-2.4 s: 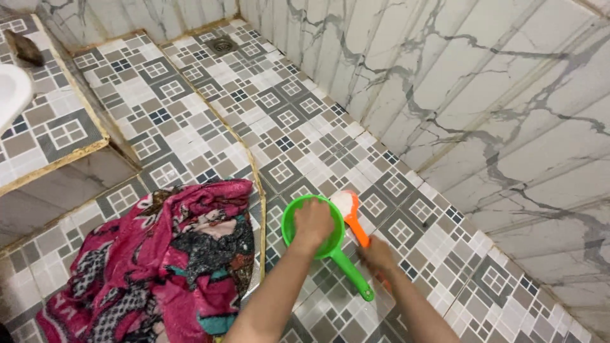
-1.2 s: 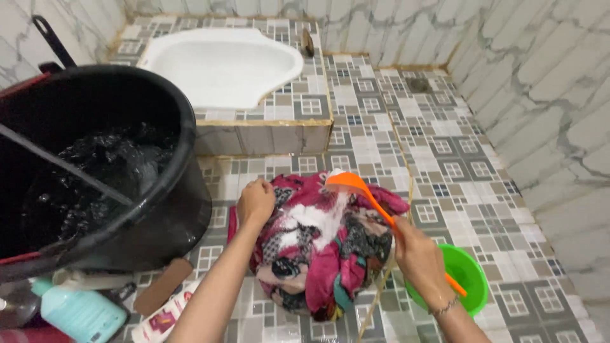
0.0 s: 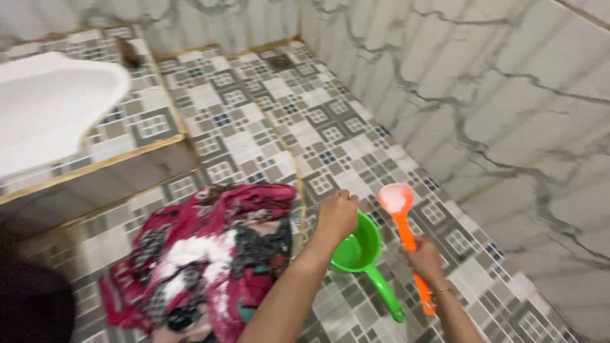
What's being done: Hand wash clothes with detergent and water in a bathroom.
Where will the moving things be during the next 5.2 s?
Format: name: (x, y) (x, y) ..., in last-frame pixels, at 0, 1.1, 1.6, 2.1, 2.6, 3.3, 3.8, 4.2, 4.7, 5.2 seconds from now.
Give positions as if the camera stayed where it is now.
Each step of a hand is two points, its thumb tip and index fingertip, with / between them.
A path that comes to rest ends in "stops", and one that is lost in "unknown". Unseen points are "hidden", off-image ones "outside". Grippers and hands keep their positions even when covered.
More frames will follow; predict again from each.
orange plastic ladle: (400, 217) hidden hidden hidden hidden (382, 227) stops
green plastic water dipper: (355, 246) (208, 120) outside outside outside (160, 135) (179, 135) (225, 125) (271, 125) (336, 186)
bundle of pink patterned clothes: (205, 267) (205, 267) (205, 267) (205, 267) (205, 267) (205, 267) (205, 267) (205, 267) (227, 262) (210, 257)
left hand: (352, 211)/(352, 205) (42, 233)/(38, 220) outside outside outside (178, 257)/(175, 246) (207, 265)/(184, 234) (211, 262)/(189, 236) (199, 223)/(199, 215) (288, 216)/(287, 210)
right hand: (401, 246)/(405, 241) (250, 173)/(269, 164) outside outside outside (197, 202)/(202, 200) (202, 203)/(207, 202) (237, 187)/(241, 186) (273, 180)/(277, 181) (343, 221)/(347, 227)

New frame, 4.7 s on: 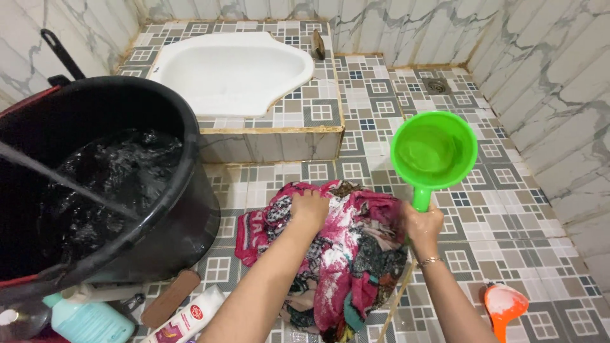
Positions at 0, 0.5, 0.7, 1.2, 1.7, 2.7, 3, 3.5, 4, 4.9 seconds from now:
green plastic water dipper: (433, 152) (461, 236) (460, 251) stops
bundle of pink patterned clothes: (329, 253) (309, 244) (303, 242) (316, 252) (326, 249) (328, 253) (326, 252) (332, 247) (331, 253) (326, 232)
left hand: (321, 209)/(322, 202) (402, 241)/(403, 235) (414, 250)/(413, 245) (276, 194)/(276, 192) (252, 221)/(240, 211) (283, 211)/(282, 216) (299, 208)/(294, 207) (326, 248)/(318, 233) (305, 227)/(302, 211) (294, 230)/(284, 216)
right hand: (407, 202)/(410, 205) (454, 274)/(456, 282) (447, 296)/(451, 300) (397, 220)/(408, 194) (402, 162)/(398, 152) (324, 220)/(320, 211) (330, 179)/(333, 181) (345, 175)/(350, 175) (335, 215)/(339, 208) (369, 181)/(379, 183)

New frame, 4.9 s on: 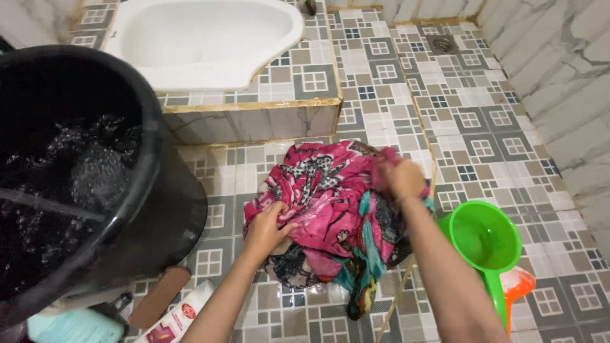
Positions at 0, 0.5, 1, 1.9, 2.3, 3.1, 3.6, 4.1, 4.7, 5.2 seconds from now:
bundle of pink patterned clothes: (329, 214) (325, 217) (325, 222) (324, 225) (325, 224) (323, 217) (323, 223) (322, 222) (325, 224) (327, 233)
left hand: (296, 224)/(285, 208) (267, 208)/(279, 213) (288, 230)/(286, 235) (321, 274)/(314, 274) (319, 278)/(313, 276) (320, 269)/(313, 266) (324, 273)/(317, 270) (276, 266)/(268, 251) (303, 196)/(319, 196) (325, 196)/(326, 200)
right hand: (378, 164)/(388, 165) (333, 189)/(345, 185) (323, 224)/(327, 214) (329, 180)/(339, 179) (344, 157)/(345, 150) (276, 192)/(284, 188) (332, 144)/(332, 141) (341, 177)/(355, 179) (296, 213)/(306, 217) (323, 249)/(318, 186)

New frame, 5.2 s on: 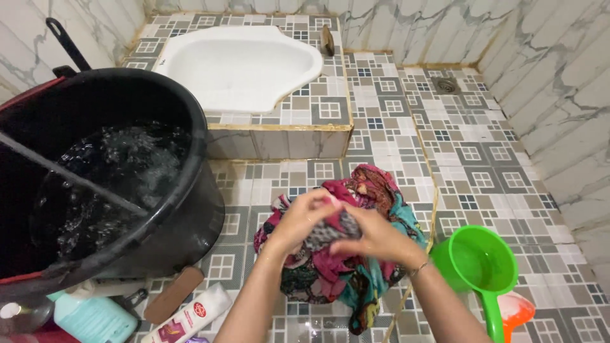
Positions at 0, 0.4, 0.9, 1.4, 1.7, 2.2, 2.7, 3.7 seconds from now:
bundle of pink patterned clothes: (338, 236) (352, 228) (339, 238) (344, 234) (336, 231) (332, 242) (339, 237) (344, 220)
left hand: (339, 205)/(338, 209) (328, 200)/(344, 209) (334, 199)/(343, 213) (334, 216)/(322, 221) (328, 173)/(330, 179) (333, 208)/(328, 219) (331, 188)/(337, 184) (361, 204)/(348, 169)
right hand: (335, 250)/(333, 195) (445, 162)/(422, 155) (316, 230)/(327, 236) (383, 190)/(371, 180) (374, 180)/(370, 173) (335, 253)/(351, 239) (371, 177)/(363, 179) (351, 168)/(362, 146)

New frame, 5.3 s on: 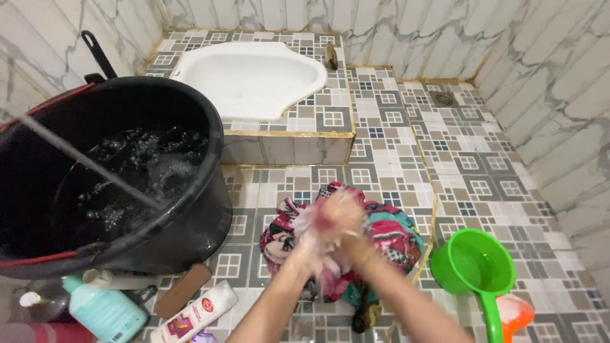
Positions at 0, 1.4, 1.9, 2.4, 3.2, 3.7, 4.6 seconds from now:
bundle of pink patterned clothes: (338, 243) (336, 244) (336, 225) (340, 242) (334, 238) (338, 237) (346, 233)
left hand: (331, 213)/(327, 224) (321, 210)/(339, 221) (279, 199)/(298, 197) (318, 211)/(331, 215) (292, 218)/(304, 210) (312, 213)/(328, 223) (313, 218)/(323, 217)
right hand: (301, 216)/(312, 213) (323, 190)/(338, 187) (368, 202)/(370, 184) (318, 204)/(328, 199) (352, 217)/(355, 217) (314, 192)/(321, 197) (303, 253)/(319, 216)

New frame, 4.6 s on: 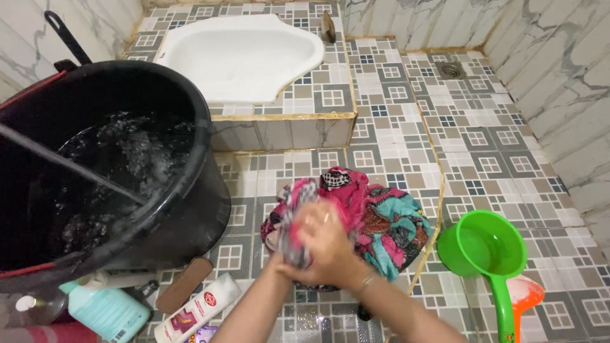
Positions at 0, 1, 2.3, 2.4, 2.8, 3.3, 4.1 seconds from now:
bundle of pink patterned clothes: (341, 224) (332, 228) (340, 226) (345, 223) (337, 226) (333, 234) (332, 225)
left hand: (306, 208)/(317, 206) (297, 202)/(308, 206) (298, 199)/(322, 202) (295, 195)/(315, 195) (330, 205)/(339, 210) (324, 238)/(332, 211) (288, 199)/(299, 184)
right hand: (295, 249)/(311, 209) (338, 232)/(338, 198) (381, 205)/(371, 198) (391, 198)/(383, 183) (344, 191)/(353, 192) (321, 239)/(313, 194) (403, 200)/(397, 172)

